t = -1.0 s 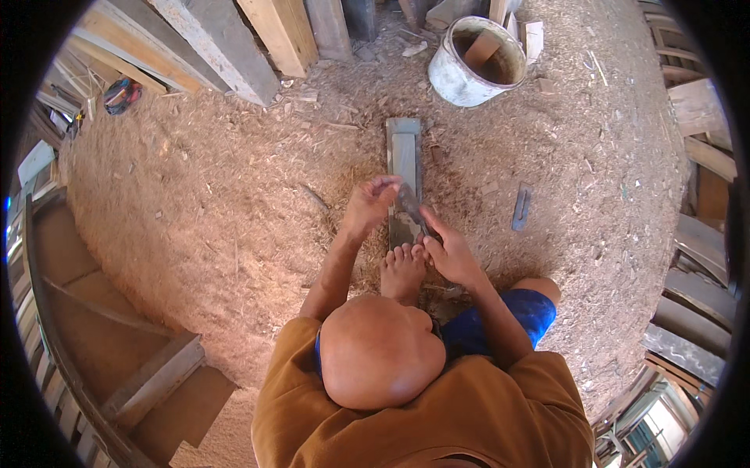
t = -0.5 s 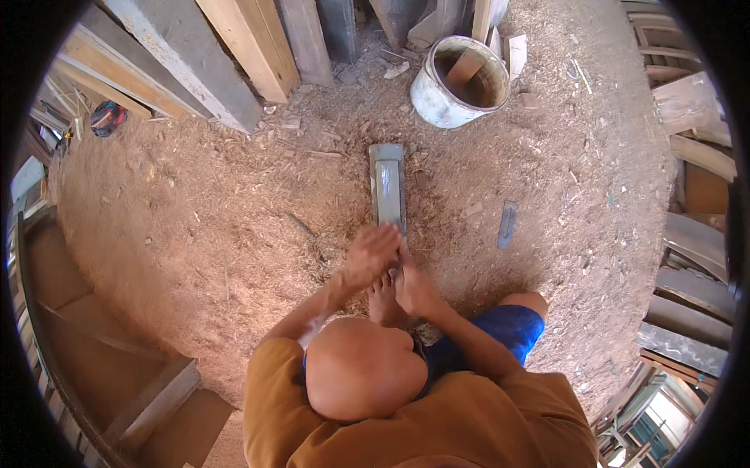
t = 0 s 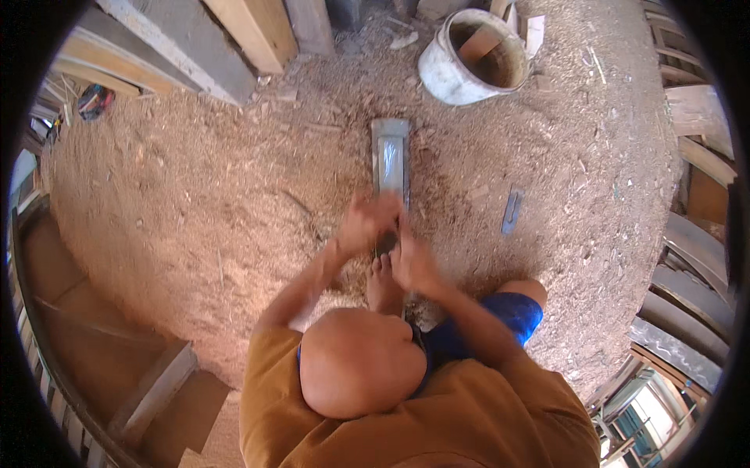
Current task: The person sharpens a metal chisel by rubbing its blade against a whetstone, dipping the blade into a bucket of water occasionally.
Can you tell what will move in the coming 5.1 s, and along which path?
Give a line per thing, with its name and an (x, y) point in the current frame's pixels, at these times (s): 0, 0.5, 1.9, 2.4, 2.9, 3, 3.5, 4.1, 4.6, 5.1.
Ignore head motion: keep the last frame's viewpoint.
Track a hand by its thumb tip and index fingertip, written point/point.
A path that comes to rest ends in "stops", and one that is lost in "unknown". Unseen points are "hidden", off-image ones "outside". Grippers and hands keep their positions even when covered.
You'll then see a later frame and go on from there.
flat metal chisel blade: (396, 232) (396, 220) (396, 238) (400, 232) (397, 223) (395, 183) (397, 165) (404, 194) (398, 200) (400, 187)
left hand: (396, 217)/(399, 198) (397, 212)/(399, 194) (398, 221)/(402, 202) (396, 220)/(402, 200) (400, 215)/(405, 194) (398, 182)/(403, 158) (395, 169)/(400, 147) (396, 184)/(400, 184) (369, 165)/(374, 166) (391, 178)/(401, 151)
right hand: (398, 239)/(408, 196) (397, 235)/(407, 195) (399, 239)/(406, 198) (401, 235)/(407, 198) (402, 231)/(409, 190) (401, 203)/(407, 161) (401, 186)/(409, 150) (409, 219)/(420, 198) (414, 223)/(411, 190) (406, 176)/(406, 145)

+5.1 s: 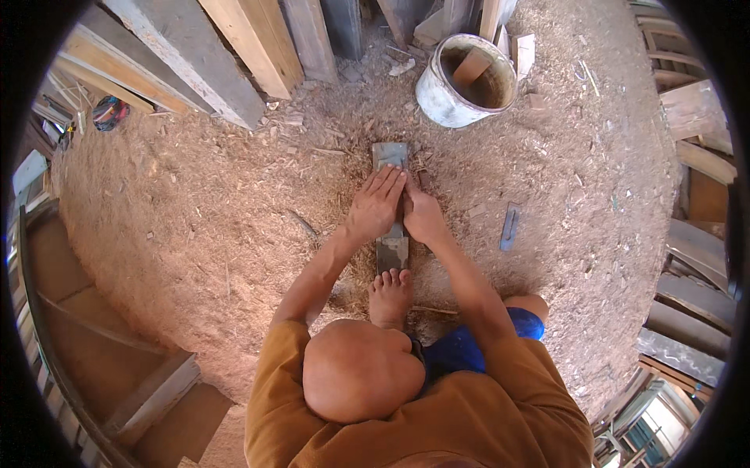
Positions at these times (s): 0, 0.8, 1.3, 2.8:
flat metal chisel blade: (401, 207) (399, 230) (385, 223) (393, 237)
left hand: (392, 199)/(401, 173) (388, 227)/(398, 207) (365, 214)/(352, 204) (380, 213)/(385, 197)
right hand: (406, 197)/(406, 167) (408, 233)/(403, 200) (400, 242)/(395, 212) (398, 251)/(389, 254)

